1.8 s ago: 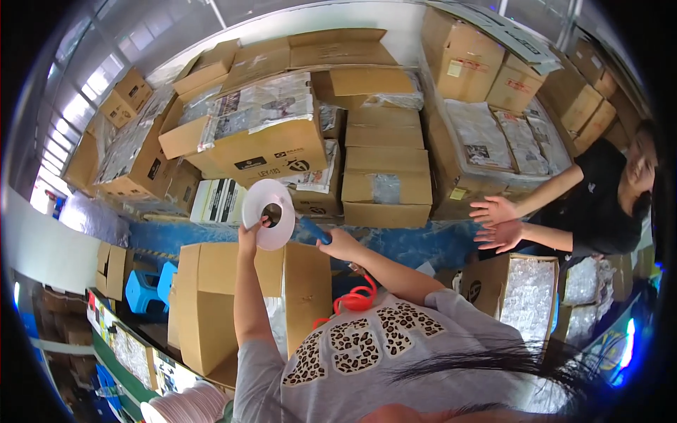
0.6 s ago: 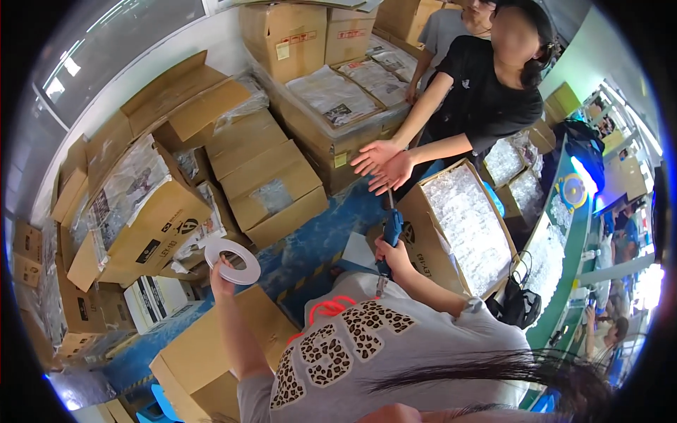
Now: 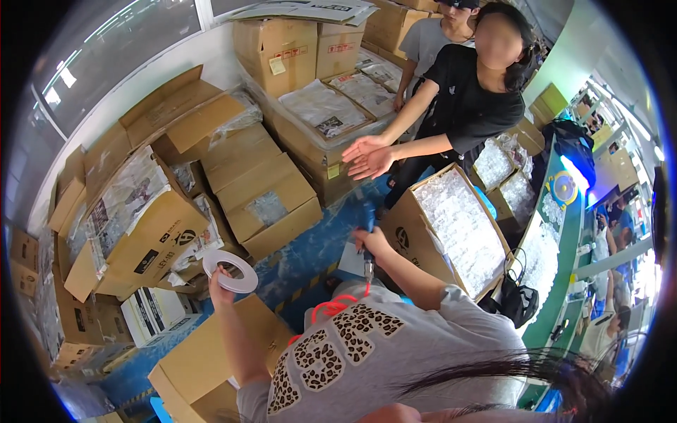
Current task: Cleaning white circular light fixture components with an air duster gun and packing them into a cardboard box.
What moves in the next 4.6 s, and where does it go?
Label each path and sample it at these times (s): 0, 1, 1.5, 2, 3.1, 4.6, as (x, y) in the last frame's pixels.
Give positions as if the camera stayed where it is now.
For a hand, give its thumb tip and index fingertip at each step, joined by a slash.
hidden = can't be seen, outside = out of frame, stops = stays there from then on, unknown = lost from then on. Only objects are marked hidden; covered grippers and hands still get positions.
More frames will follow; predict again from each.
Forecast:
blue air duster gun: (368, 220) (363, 219) (354, 223) (295, 233) (226, 300) (221, 307)
white plastic ring: (230, 272) (228, 282) (233, 285) (215, 371) outside outside
left hand: (217, 268)/(216, 265) (215, 281)/(216, 277) (221, 290)/(221, 282) (218, 377)/(211, 373) outside unknown
right hand: (358, 228)/(359, 231) (348, 226)/(349, 228) (338, 235)/(341, 233) (291, 252)/(290, 246) (244, 316)/(233, 311) (238, 324)/(229, 320)

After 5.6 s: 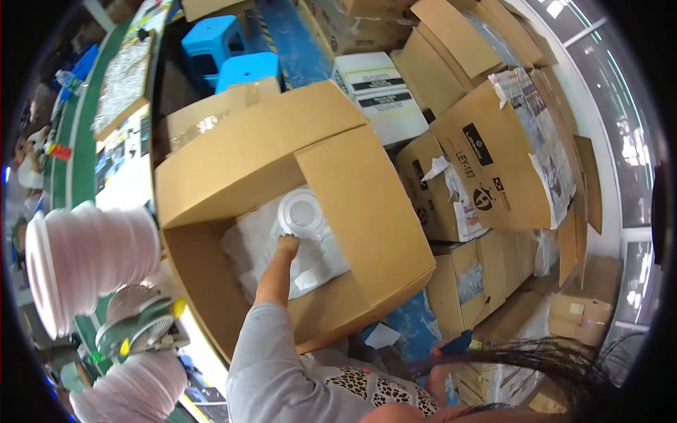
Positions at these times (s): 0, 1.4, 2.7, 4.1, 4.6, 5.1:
blue air duster gun: (456, 346) (470, 327) (450, 231) (426, 298) (413, 295) (418, 307)
white plastic ring: (301, 213) (257, 238) (423, 137) (395, 142) (406, 152) (386, 155)
left hand: (292, 243)/(293, 242) (234, 234)/(247, 233) (373, 134)/(419, 132) (337, 150)/(383, 146) (346, 160)/(396, 159) (364, 162)/(374, 163)
right hand: (434, 348)/(442, 341) (448, 334)/(455, 325) (446, 265)/(444, 249) (429, 320)/(427, 310) (419, 316)/(419, 301) (417, 331)/(418, 316)

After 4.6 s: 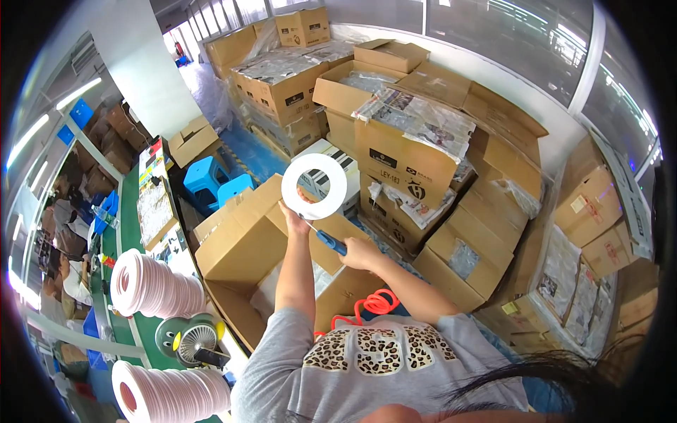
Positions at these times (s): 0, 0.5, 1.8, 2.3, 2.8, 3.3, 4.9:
blue air duster gun: (331, 243) (338, 249) (359, 253) (389, 240) (385, 246) (366, 222) (369, 365)
white plastic ring: (313, 186) (303, 193) (296, 195) (212, 259) (117, 401) (133, 396) (133, 402)
left hand: (278, 201)/(297, 188) (284, 197)/(289, 195) (279, 192)/(297, 182) (172, 278)/(185, 268) outside/(112, 420) (122, 422)/outside outside
right hand: (342, 254)/(344, 249) (347, 264)/(349, 259) (360, 272)/(358, 269) (378, 261)/(376, 253) (378, 267)/(375, 255) (356, 242)/(353, 230) (376, 360)/(372, 354)

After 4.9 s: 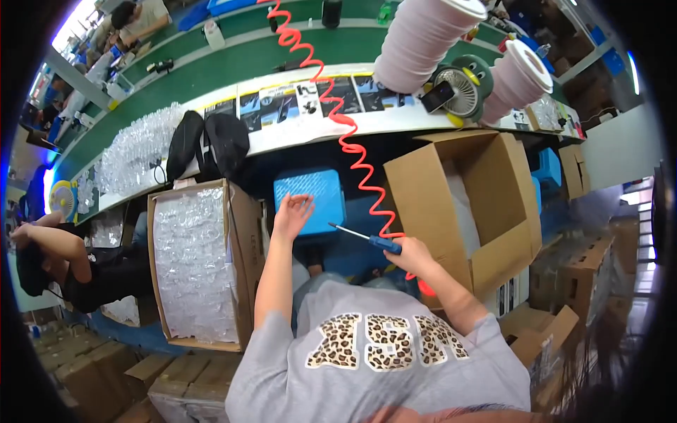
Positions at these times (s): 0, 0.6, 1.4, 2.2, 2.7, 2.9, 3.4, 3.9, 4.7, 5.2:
blue air duster gun: (385, 245) (405, 241) (380, 223) (368, 233) (447, 243) (416, 237) (416, 241) (371, 246) (415, 225) (394, 204)
left hand: (286, 196)/(299, 198) (313, 281)/(310, 281) (298, 258)/(299, 257) (310, 254)/(310, 252) (305, 268)/(309, 261) (308, 266)/(310, 259) (317, 290)/(317, 286) (296, 257)/(296, 256) (370, 231)/(380, 190) (380, 209)/(395, 196)
right hand: (388, 255)/(394, 254) (423, 243)/(428, 240) (385, 241)/(387, 239) (387, 235)/(387, 230) (466, 246)/(469, 243) (444, 249)/(448, 246) (434, 256)/(433, 253) (383, 262)/(380, 256) (402, 210)/(409, 204) (455, 223)/(447, 210)

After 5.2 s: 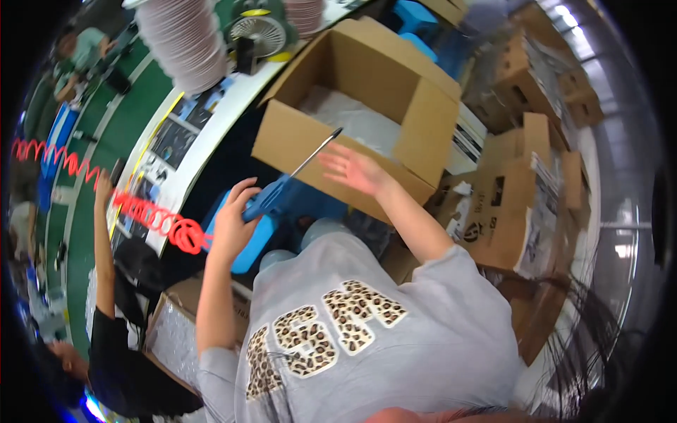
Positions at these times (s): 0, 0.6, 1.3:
blue air duster gun: (268, 198) (280, 219) (273, 234)
left hand: (261, 214)/(262, 192) (266, 237)/(258, 231) (262, 253)/(254, 250)
right hand: (341, 154)/(327, 146) (375, 124)/(376, 114) (363, 119)/(360, 107)

